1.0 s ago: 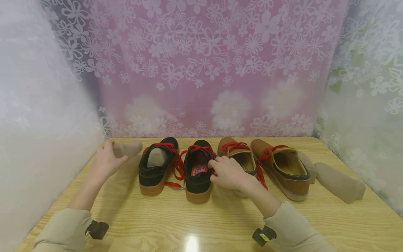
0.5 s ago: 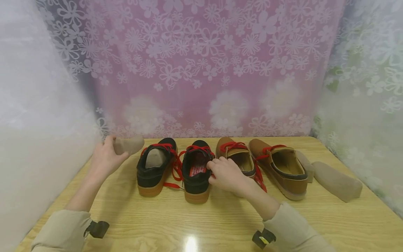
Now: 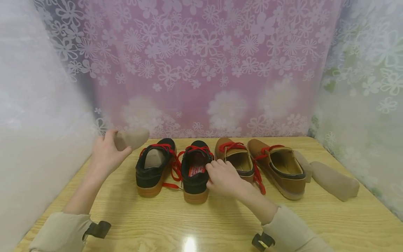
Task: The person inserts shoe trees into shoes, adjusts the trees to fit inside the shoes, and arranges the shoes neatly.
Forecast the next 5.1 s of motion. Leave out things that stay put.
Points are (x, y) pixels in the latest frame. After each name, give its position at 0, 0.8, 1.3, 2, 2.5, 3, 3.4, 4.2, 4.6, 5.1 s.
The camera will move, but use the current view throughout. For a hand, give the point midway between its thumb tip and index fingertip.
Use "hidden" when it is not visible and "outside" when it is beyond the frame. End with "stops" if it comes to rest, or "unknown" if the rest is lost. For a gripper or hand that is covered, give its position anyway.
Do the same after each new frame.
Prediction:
beige foam shoe tree: (132, 139) (152, 141) (166, 146) (177, 151) (181, 157) (184, 160) (188, 161) (192, 161) (194, 160) (196, 160)
left hand: (128, 139) (149, 140) (163, 144) (174, 149) (177, 154) (183, 156) (187, 156) (192, 157) (194, 156) (198, 155)

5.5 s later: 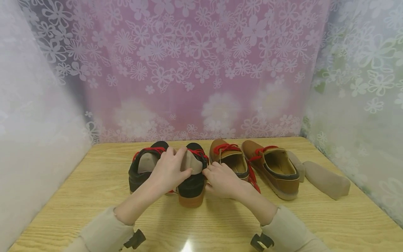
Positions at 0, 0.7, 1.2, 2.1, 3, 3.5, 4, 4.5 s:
left hand: (194, 160) (195, 160) (197, 158) (200, 160) (201, 161) stops

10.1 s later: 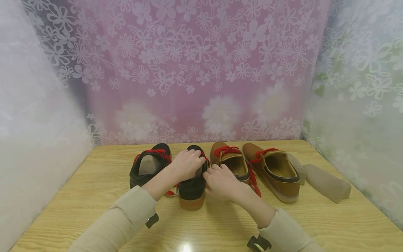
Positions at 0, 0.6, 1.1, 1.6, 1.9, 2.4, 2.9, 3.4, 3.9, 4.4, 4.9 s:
left hand: (203, 164) (203, 164) (203, 164) (203, 163) (203, 163) (204, 167) (215, 172) (227, 177) (237, 182) stops
right hand: (212, 184) (212, 184) (212, 183) (212, 183) (212, 182) (216, 184) (236, 182) (264, 174) (289, 168) (306, 160) (307, 161)

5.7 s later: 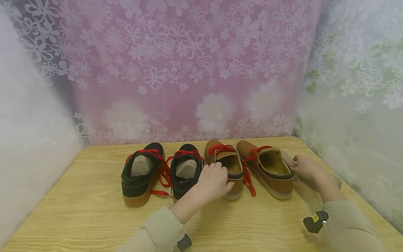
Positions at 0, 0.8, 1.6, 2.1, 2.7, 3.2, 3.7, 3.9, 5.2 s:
beige foam shoe tree: (289, 160) (289, 160) (289, 158) (289, 158) (291, 157) (291, 157) (293, 157) (294, 156) (291, 144)
right hand: (295, 163) (290, 162) (289, 165) (289, 168) (295, 166) (298, 164) (300, 164) (302, 163) (304, 150)

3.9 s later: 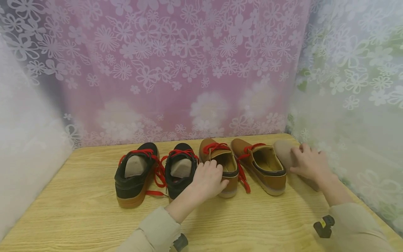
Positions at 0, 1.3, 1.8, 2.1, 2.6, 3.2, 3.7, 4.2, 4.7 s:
beige foam shoe tree: (286, 153) (286, 142) (284, 137) (280, 138) (274, 137) (261, 143) (253, 152) (246, 161) (242, 163)
right hand: (294, 159) (296, 147) (295, 143) (291, 143) (286, 143) (274, 148) (267, 155) (261, 162) (255, 163)

